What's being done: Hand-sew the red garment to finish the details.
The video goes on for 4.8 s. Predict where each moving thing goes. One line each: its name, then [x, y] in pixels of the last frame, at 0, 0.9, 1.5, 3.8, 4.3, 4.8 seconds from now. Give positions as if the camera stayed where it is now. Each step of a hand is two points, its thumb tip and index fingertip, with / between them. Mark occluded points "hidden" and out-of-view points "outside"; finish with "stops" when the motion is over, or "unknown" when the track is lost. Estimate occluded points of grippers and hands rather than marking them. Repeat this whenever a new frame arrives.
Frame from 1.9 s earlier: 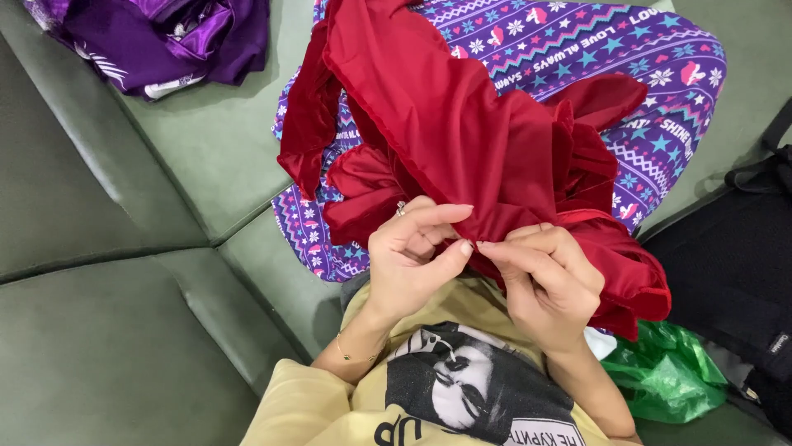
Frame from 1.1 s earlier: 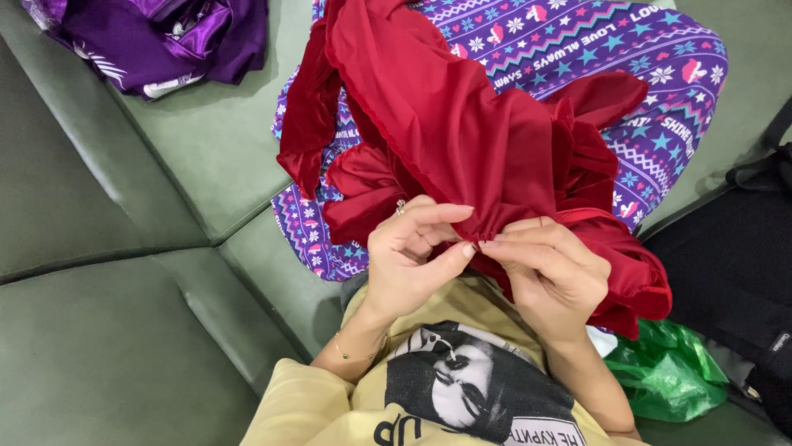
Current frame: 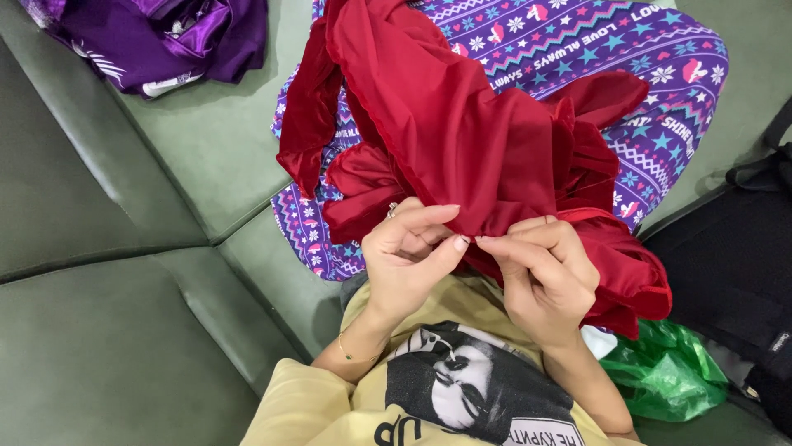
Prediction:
left hand: [458, 240]/[449, 208] [463, 243]/[454, 215] [461, 246]/[451, 207] [493, 232]/[490, 220] [496, 237]/[492, 226] [471, 217]/[468, 215]

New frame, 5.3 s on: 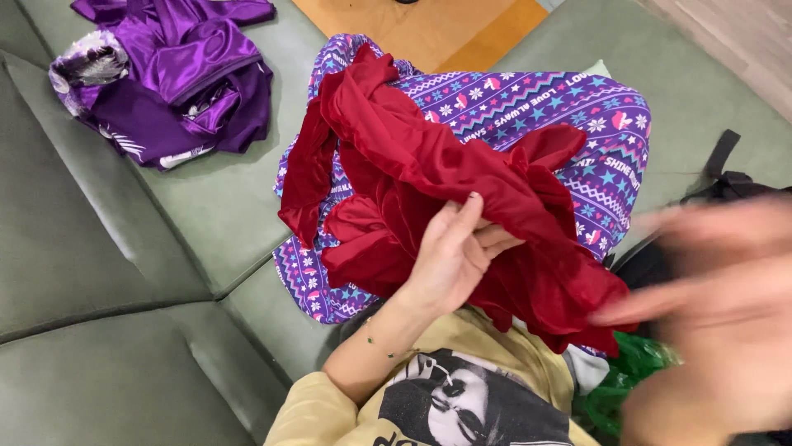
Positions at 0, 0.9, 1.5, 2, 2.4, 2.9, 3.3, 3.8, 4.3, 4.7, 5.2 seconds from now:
left hand: [478, 201]/[499, 208] [431, 226]/[419, 221] [457, 249]/[454, 227] [459, 254]/[452, 229] [459, 255]/[449, 235] [460, 261]/[453, 232] [460, 262]/[451, 234] [460, 260]/[452, 230] [463, 260]/[456, 228] [457, 254]/[450, 228] [451, 251]/[442, 223]
right hand: [699, 317]/[693, 303] [494, 253]/[489, 254] [484, 255]/[476, 246] [481, 257]/[475, 251] [475, 262]/[472, 254] [478, 264]/[474, 257] [478, 263]/[475, 258] [470, 262]/[472, 262] [472, 254]/[474, 260] [468, 252]/[468, 252] [475, 256]/[466, 255]

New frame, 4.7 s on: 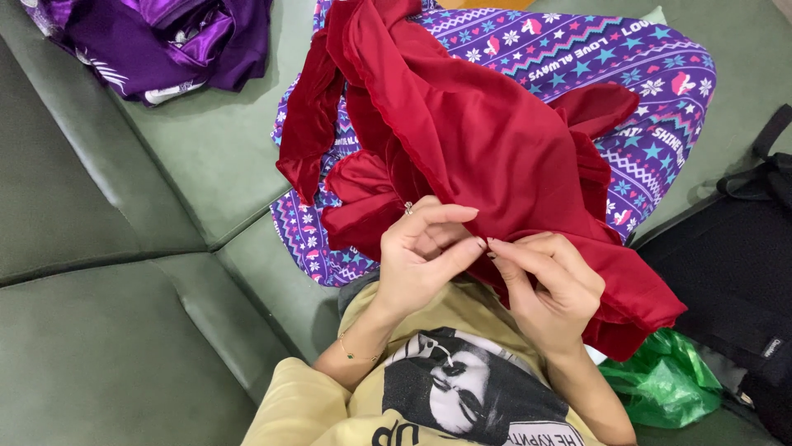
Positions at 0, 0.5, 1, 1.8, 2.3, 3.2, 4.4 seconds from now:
left hand: [478, 243]/[473, 212] [472, 239]/[464, 206] [476, 245]/[471, 207] [478, 248]/[473, 208] [465, 231]/[460, 207] [469, 237]/[459, 204] [461, 229]/[457, 211]

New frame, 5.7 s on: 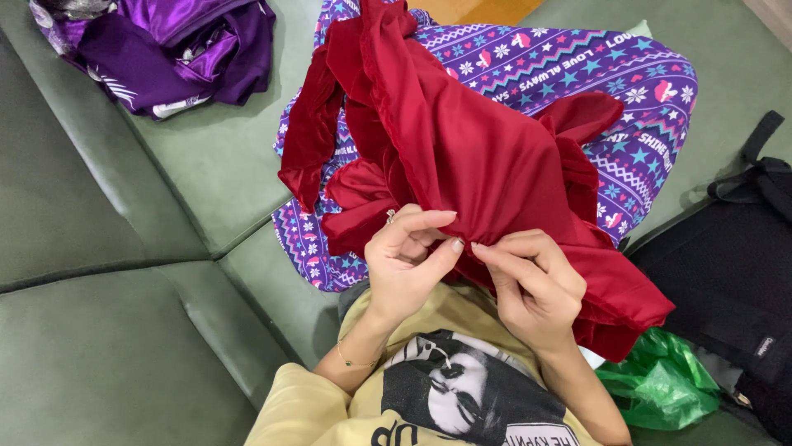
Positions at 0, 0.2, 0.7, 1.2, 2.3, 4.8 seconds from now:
sewing needle with thread: [470, 245] [472, 249] [471, 251] [471, 250] [482, 228] hidden
left hand: [456, 242]/[447, 216] [462, 244]/[453, 214] [463, 245]/[455, 212] [463, 246]/[456, 218] [481, 230]/[478, 205] [502, 208]/[524, 208]
right hand: [486, 247]/[476, 251] [495, 243]/[480, 250] [485, 247]/[479, 256] [477, 249]/[478, 253] [492, 215]/[492, 225] [629, 330]/[699, 343]

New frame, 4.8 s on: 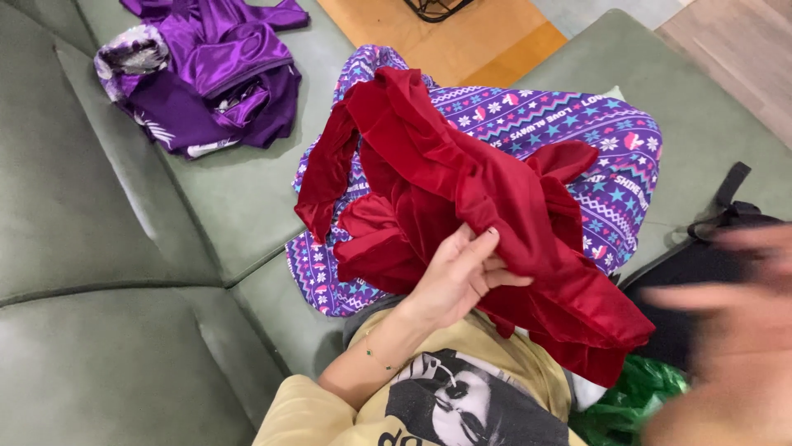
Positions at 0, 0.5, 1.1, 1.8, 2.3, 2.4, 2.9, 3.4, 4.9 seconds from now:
red garment: [470, 208] [475, 204] [469, 199] [469, 193] [468, 194] [468, 195] [468, 195] [467, 194] [463, 190]
left hand: [496, 236]/[515, 237] [471, 233]/[468, 219] [447, 239]/[442, 222] [454, 253]/[448, 224] [457, 256]/[452, 234] [457, 257]/[452, 235] [458, 261]/[454, 232] [460, 263]/[455, 234] [456, 256]/[453, 234]
right hand: [605, 335]/[662, 342] [549, 296]/[549, 309] [482, 253]/[480, 248] [479, 263]/[472, 251] [475, 266]/[472, 255] stops

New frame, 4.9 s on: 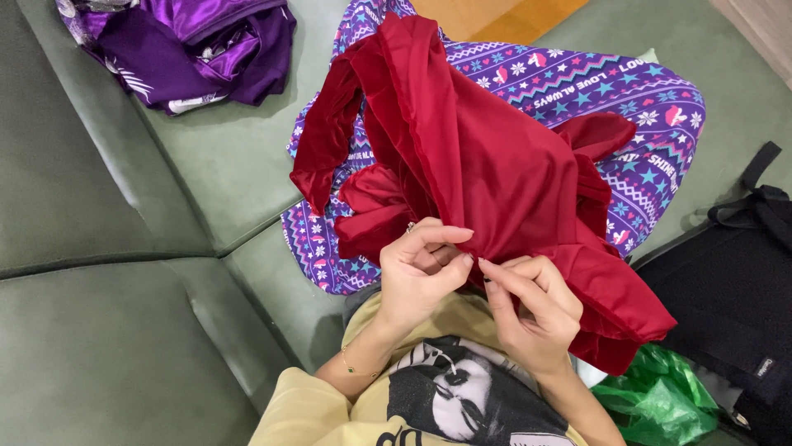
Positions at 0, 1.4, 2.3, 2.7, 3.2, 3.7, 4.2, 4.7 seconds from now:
right hand: [490, 274]/[487, 262] [489, 260]/[487, 266] [492, 261]/[486, 259] [490, 258]/[485, 260] [489, 255]/[484, 258] [496, 255]/[486, 258] [486, 258]/[484, 259] [490, 256]/[487, 257]

